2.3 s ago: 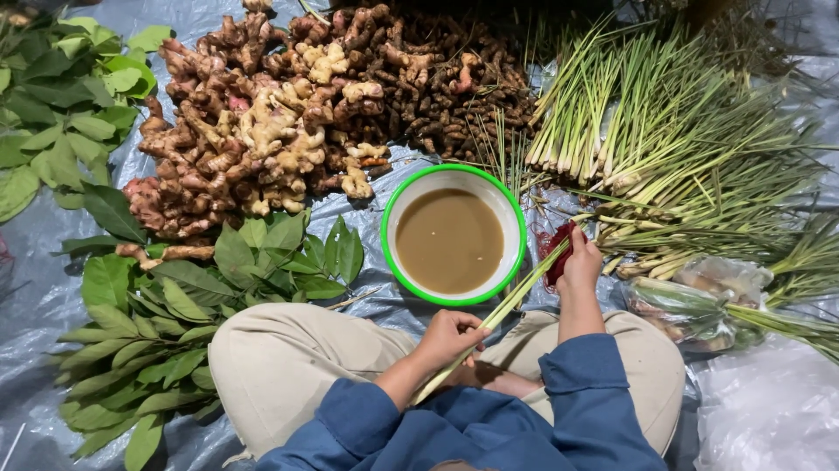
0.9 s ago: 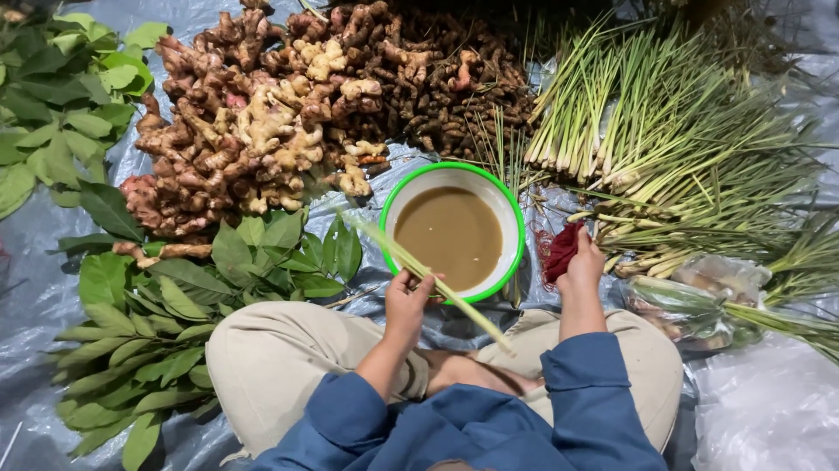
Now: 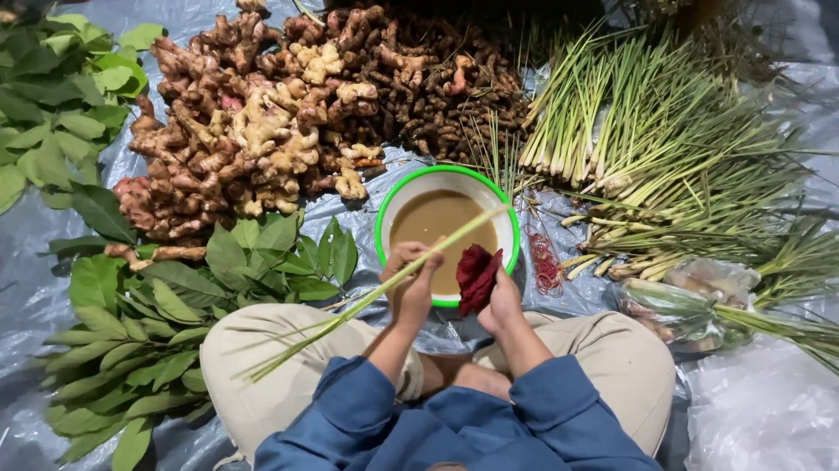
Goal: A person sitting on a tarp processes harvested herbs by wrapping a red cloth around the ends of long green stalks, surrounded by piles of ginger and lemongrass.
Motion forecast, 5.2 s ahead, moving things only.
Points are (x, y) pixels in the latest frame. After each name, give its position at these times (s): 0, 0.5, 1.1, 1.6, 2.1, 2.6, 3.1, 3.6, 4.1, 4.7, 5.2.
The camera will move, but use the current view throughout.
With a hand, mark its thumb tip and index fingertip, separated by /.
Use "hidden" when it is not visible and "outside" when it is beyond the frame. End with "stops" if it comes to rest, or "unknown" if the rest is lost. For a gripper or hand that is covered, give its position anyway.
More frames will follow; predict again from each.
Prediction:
lemongrass stalk: (380, 290) (451, 341) (467, 313) (452, 309) (452, 319) (455, 330) (440, 329) (443, 325) (448, 333) (437, 327) (434, 330)
dark red cloth: (475, 279) (487, 277) (508, 276) (469, 293) (466, 300) (478, 288) (472, 297) (467, 296) (489, 281) (464, 296) (466, 298)
left hand: (445, 252)/(434, 261) (490, 296)/(482, 284) (470, 300)/(481, 311) (459, 284)/(470, 301) (459, 298)/(459, 325) (463, 311)/(463, 337) (444, 292)/(454, 309) (456, 300)/(457, 317) (459, 311)/(462, 327) (446, 297)/(448, 312) (445, 299)/(439, 317)
right hand: (502, 258)/(480, 252) (510, 257)/(490, 254) (516, 248)/(514, 252) (469, 267)/(467, 277) (465, 273)/(465, 280) (481, 255)/(479, 264) (459, 275)/(464, 284) (461, 268)/(463, 280) (494, 252)/(489, 260) (460, 273)/(457, 283) (466, 271)/(467, 282)

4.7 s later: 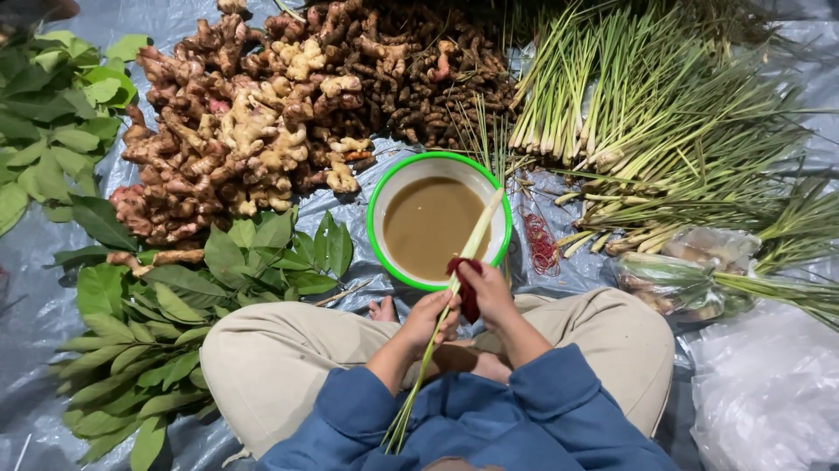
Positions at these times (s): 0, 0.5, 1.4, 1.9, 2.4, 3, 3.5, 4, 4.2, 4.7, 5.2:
lemongrass stalk: (440, 319) (438, 322) (476, 312) (435, 343) (431, 331) (445, 345) (446, 356) (452, 351) (453, 349) (441, 346) (444, 354)
dark red cloth: (465, 287) (468, 288) (530, 256) (480, 281) (461, 298) (479, 286) (501, 270) (517, 260) (519, 258) (480, 284) (496, 267)
left hand: (447, 288)/(450, 303) (446, 291)/(441, 309) (436, 283)/(461, 286) (461, 305)/(458, 317) (445, 288)/(449, 300) (468, 310)/(463, 328) (474, 314)/(484, 326) (476, 317)/(479, 331) (471, 311)/(470, 328) (459, 302)/(458, 320) (469, 307)/(467, 325)
right hand: (460, 264)/(457, 274) (466, 262)/(468, 273) (549, 227)/(540, 234) (471, 254)/(476, 269) (445, 280)/(450, 287) (482, 255)/(478, 263) (511, 239)/(505, 249) (530, 230)/(515, 244) (533, 231)/(519, 241) (478, 257)/(477, 262) (509, 234)/(501, 247)

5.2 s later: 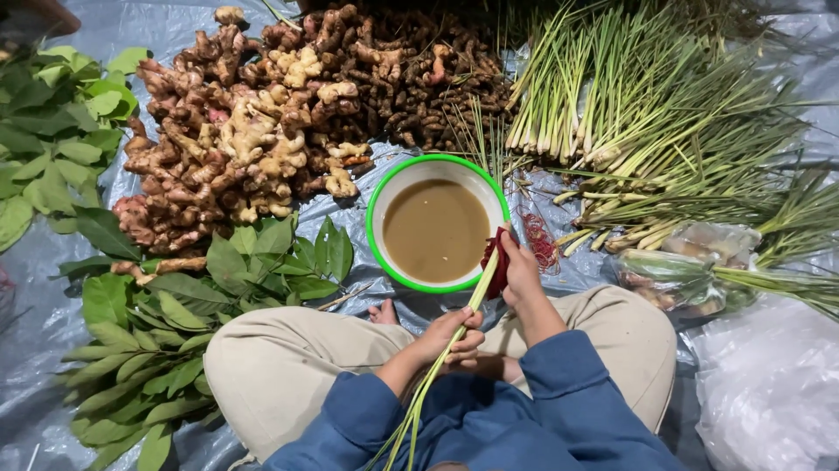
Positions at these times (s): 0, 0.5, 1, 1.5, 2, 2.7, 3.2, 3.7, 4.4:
lemongrass stalk: (444, 352) (451, 339) (416, 342) (385, 369) (401, 368) (405, 370) (404, 368) (417, 371) (410, 368)
dark red cloth: (496, 264) (518, 253) (496, 273) (465, 289) (457, 297) (467, 285) (464, 286) (477, 276) (473, 281)
left hand: (468, 304)/(467, 322) (461, 300)/(481, 320) (438, 282)/(464, 302) (445, 293)/(445, 306) (450, 296)/(447, 310) (453, 292)/(451, 309) (446, 289)/(444, 308) (463, 300)/(457, 319) (452, 293)/(447, 314)
right hand: (507, 231)/(500, 245) (534, 221)/(524, 235) (511, 235)/(497, 248) (466, 257)/(461, 268) (449, 270)/(453, 280) (472, 246)/(466, 270) (463, 261)/(458, 265) (486, 242)/(479, 259) (471, 252)/(470, 260)

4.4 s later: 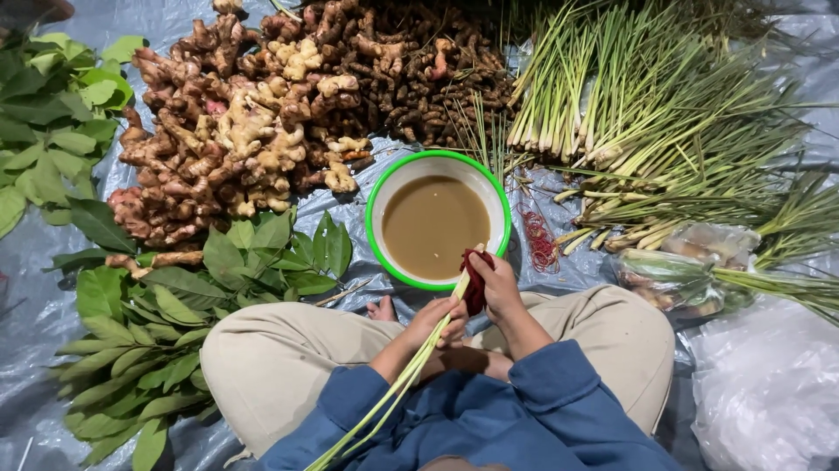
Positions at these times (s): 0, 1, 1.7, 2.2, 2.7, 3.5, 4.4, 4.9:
right hand: (473, 251)/(472, 260) (468, 254)/(470, 263) (464, 257)/(469, 263) (488, 243)/(480, 265) (457, 264)/(469, 271) (457, 265)/(463, 267) (460, 264)/(467, 271) (490, 242)/(480, 263)

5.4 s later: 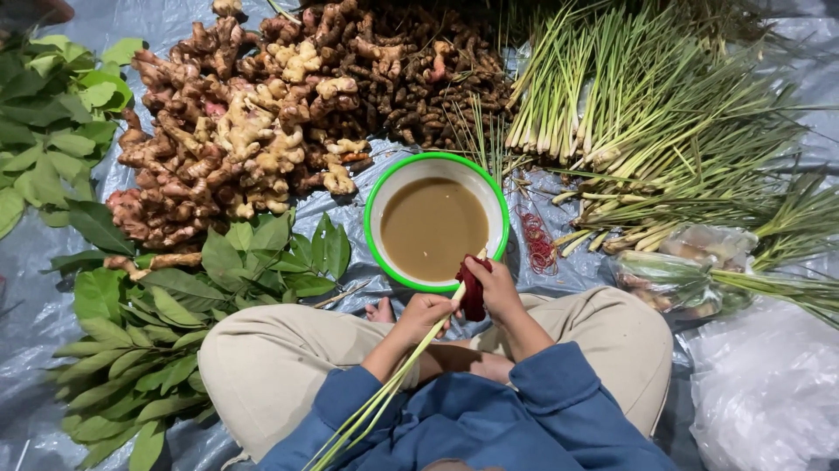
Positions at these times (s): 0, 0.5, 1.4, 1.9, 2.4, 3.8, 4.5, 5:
lemongrass stalk: (404, 368) (403, 369) (411, 377) (410, 373) (414, 375) (340, 326) (320, 308) (320, 347)
left hand: (454, 304)/(452, 315) (459, 308)/(456, 315) (459, 309)/(446, 315) (456, 307)/(439, 316) (460, 316)/(449, 318) (455, 296)/(448, 260) (415, 278)/(416, 274) (441, 285)/(438, 282)
right hand: (467, 257)/(469, 276) (479, 249)/(471, 273) (465, 248)/(464, 283) (447, 267)/(461, 283) (480, 244)/(478, 266) (487, 250)/(481, 265) (450, 278)/(450, 267) (449, 274)/(458, 259)

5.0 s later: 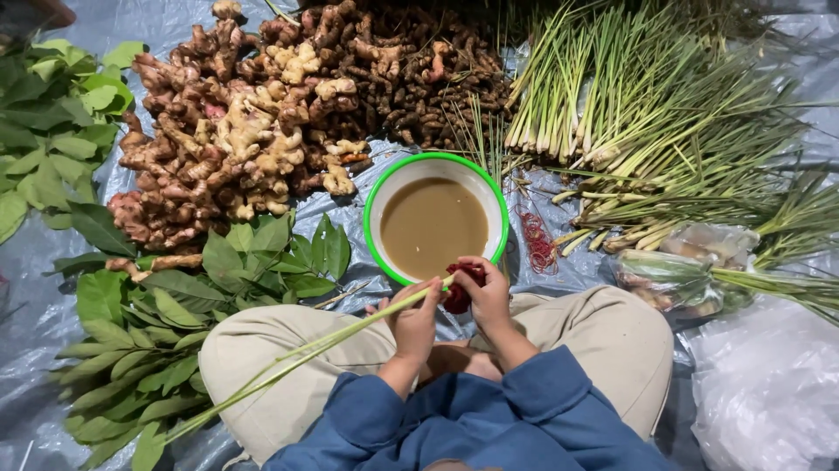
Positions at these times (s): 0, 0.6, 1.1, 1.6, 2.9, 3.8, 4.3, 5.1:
lemongrass stalk: (321, 345) (315, 333) (321, 333) (315, 297) (360, 259) stops
dark red cloth: (460, 287) (458, 283) (465, 283) (465, 273) (479, 319) (480, 310) stops
left hand: (442, 283)/(439, 281) (436, 282)/(434, 277) (437, 280)/(440, 277) (393, 266)/(402, 271) (422, 284)/(426, 280) (424, 275)/(427, 272) stops
right hand: (450, 272)/(459, 258) (468, 261)/(465, 244) (468, 261)/(476, 241) (474, 275)/(483, 238) (485, 314)/(487, 304) (487, 292)/(484, 291) stops

